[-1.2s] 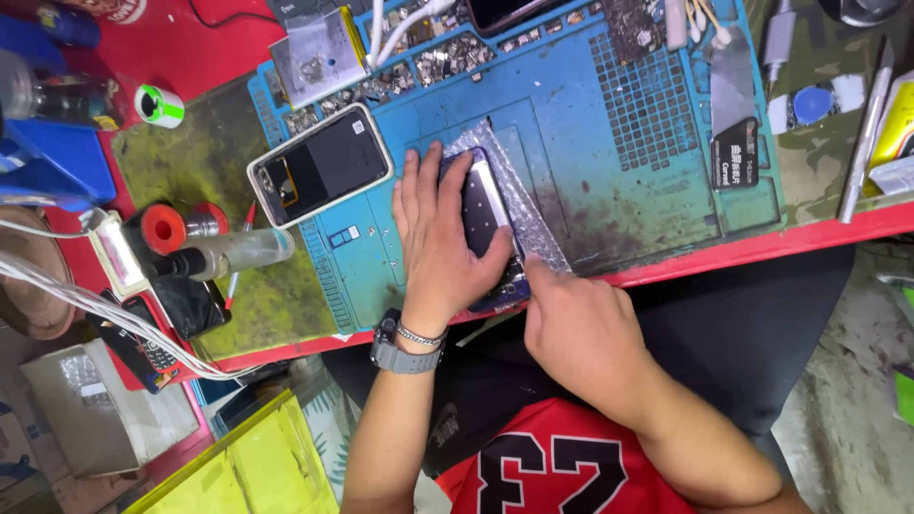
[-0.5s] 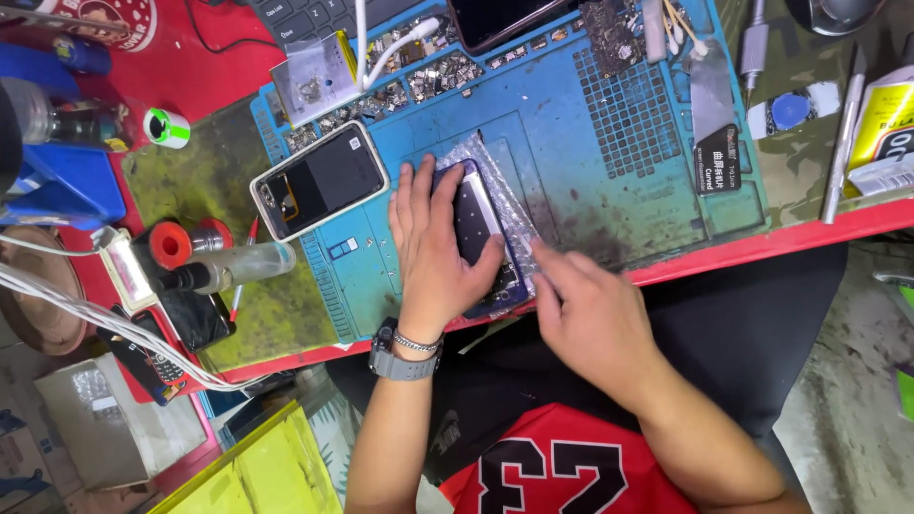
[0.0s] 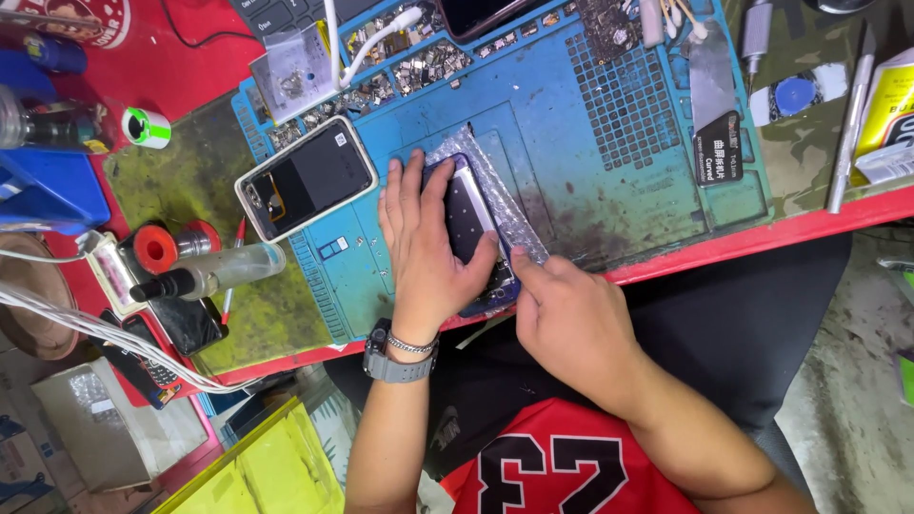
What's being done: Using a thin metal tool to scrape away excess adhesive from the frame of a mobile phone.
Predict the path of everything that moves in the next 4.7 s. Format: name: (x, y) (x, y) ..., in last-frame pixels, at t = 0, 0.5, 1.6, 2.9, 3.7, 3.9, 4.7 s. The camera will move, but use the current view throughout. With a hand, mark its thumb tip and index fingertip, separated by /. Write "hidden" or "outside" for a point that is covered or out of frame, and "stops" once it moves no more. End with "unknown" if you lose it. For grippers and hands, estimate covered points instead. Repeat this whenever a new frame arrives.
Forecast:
right hand: (529, 287)/(511, 265) (523, 276)/(504, 256) (537, 279)/(518, 260) (533, 260)/(511, 254) (534, 266)/(511, 254) (535, 272)/(512, 259) (520, 264)/(505, 258)

